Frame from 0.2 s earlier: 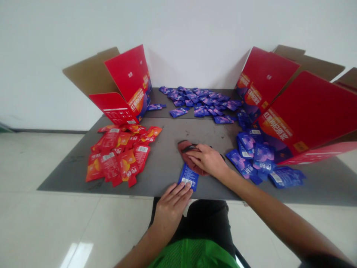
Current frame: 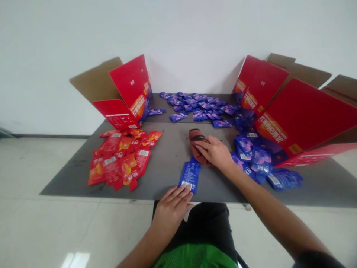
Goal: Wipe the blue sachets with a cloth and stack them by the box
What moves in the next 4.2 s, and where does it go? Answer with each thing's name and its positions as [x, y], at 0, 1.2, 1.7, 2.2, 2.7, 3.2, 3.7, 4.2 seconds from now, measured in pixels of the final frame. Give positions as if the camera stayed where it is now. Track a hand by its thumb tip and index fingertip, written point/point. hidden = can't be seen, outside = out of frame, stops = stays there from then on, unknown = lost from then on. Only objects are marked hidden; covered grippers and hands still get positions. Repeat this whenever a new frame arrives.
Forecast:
reddish-brown cloth: [200, 147] [220, 179] [191, 174] [193, 163] [191, 170] [193, 160] [196, 152] [198, 147]
blue sachet: [190, 176] [199, 174] [196, 176] [193, 180] stops
left hand: [192, 203]/[194, 194] [197, 192]/[201, 189] [197, 209]/[202, 199] [195, 205]/[202, 199] stops
right hand: [198, 146]/[195, 143] [222, 181]/[220, 172] [196, 177]/[189, 172] [196, 168]/[190, 162] [194, 172]/[188, 166] [194, 164]/[189, 159] [195, 154]/[190, 150] [198, 148]/[194, 144]

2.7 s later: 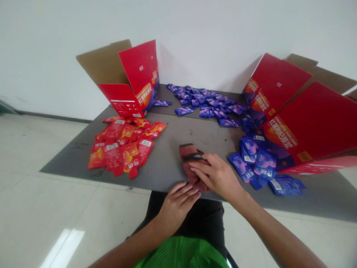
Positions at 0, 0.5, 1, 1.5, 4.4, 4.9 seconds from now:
reddish-brown cloth: [194, 166] [196, 157] [200, 148] [203, 144] hidden hidden
blue sachet: [184, 111] [184, 111] [184, 111] [184, 111] [194, 107] [193, 125]
left hand: [194, 200]/[201, 197] [194, 199]/[201, 196] [194, 198]/[202, 195] [196, 199]/[202, 195] [193, 112]/[189, 105] [193, 111]/[190, 107]
right hand: [197, 169]/[191, 162] [197, 160]/[192, 154] [199, 151]/[194, 145] [202, 145]/[199, 140] unknown

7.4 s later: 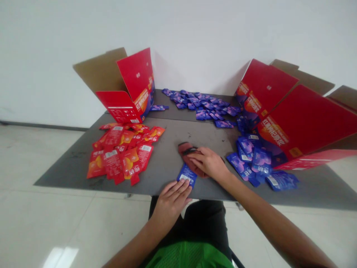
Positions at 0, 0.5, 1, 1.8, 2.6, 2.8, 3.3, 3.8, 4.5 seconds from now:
reddish-brown cloth: [191, 158] [194, 151] [195, 150] [187, 168] [192, 155] [187, 172] [221, 169] [226, 183] [225, 182]
blue sachet: [187, 176] [187, 176] [187, 176] [187, 176] [187, 176] [187, 176] [200, 172] [202, 177] [213, 178]
left hand: [191, 199]/[193, 189] [192, 199]/[194, 188] [192, 199]/[193, 189] [192, 198]/[193, 191] [192, 198]/[194, 189] [191, 198]/[193, 192] [194, 165]/[190, 157] [199, 162]/[194, 165] [195, 209]/[200, 193]
right hand: [192, 161]/[188, 157] [193, 156]/[189, 153] [195, 153]/[191, 149] [187, 170]/[182, 166] [191, 158]/[187, 153] [185, 173]/[180, 169] [223, 170]/[219, 161] [229, 184]/[227, 175] [228, 181]/[226, 172]

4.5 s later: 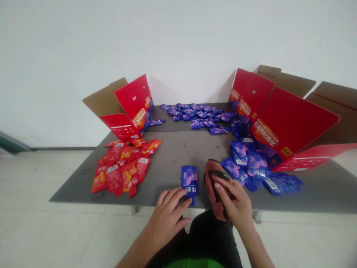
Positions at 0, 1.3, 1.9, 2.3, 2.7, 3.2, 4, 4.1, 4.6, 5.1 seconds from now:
reddish-brown cloth: [216, 188] [186, 161] [184, 174] [188, 156] [184, 171] [185, 177] [188, 157] [184, 170] [188, 161] [191, 156]
blue sachet: [190, 182] [180, 184] stops
left hand: [189, 219]/[192, 200] [187, 210]/[197, 206] stops
right hand: [218, 186]/[215, 178] [186, 163]/[182, 159] [186, 177]/[181, 173] [187, 157]/[184, 154] [184, 172]/[180, 169] [184, 177]/[180, 175] [187, 159]/[184, 156] [185, 173]/[181, 169] [186, 162]/[183, 158] [191, 156]/[188, 152]

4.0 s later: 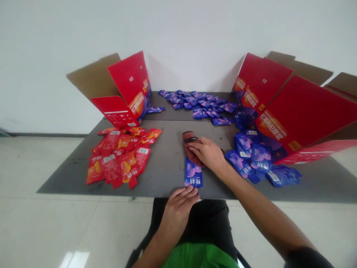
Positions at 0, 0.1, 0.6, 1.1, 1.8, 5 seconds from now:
reddish-brown cloth: [192, 147] [189, 162] [193, 152] [196, 147] [225, 182] [216, 192]
blue sachet: [194, 173] [194, 173] [194, 173] [194, 173] [205, 167] hidden
blue sachet: [222, 121] [222, 121] [222, 121] [222, 121] [222, 121] [205, 137]
left hand: [193, 200]/[202, 197] [193, 200]/[201, 198] [192, 199]/[202, 197] [194, 201]/[201, 198] [199, 174]/[194, 165] [205, 131]/[201, 138]
right hand: [191, 150]/[187, 147] [190, 164]/[185, 160] [191, 153]/[187, 148] [196, 147]/[192, 142] [228, 183]/[223, 175] [239, 214]/[226, 209]

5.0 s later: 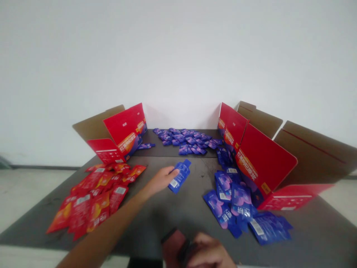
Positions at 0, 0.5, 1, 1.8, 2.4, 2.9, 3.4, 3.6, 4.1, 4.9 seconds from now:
reddish-brown cloth: [177, 249] outside [184, 245] [153, 204] [151, 221] [156, 212] [155, 208] [157, 192] [159, 191] [166, 185]
blue sachet: [179, 176] [158, 214] [158, 218] [156, 223] stops
left hand: [180, 170]/[180, 176] [158, 211]/[155, 192] outside/[159, 249] [155, 259]/[159, 245] [157, 259]/[159, 246] [155, 258]/[158, 244] stops
right hand: outside outside/[188, 266] [185, 238]/[182, 227] [153, 210]/[150, 205] [154, 216]/[150, 212] [159, 210]/[154, 206] [156, 207]/[153, 202] [158, 195]/[155, 190] [158, 197]/[155, 191] [163, 188]/[162, 184]

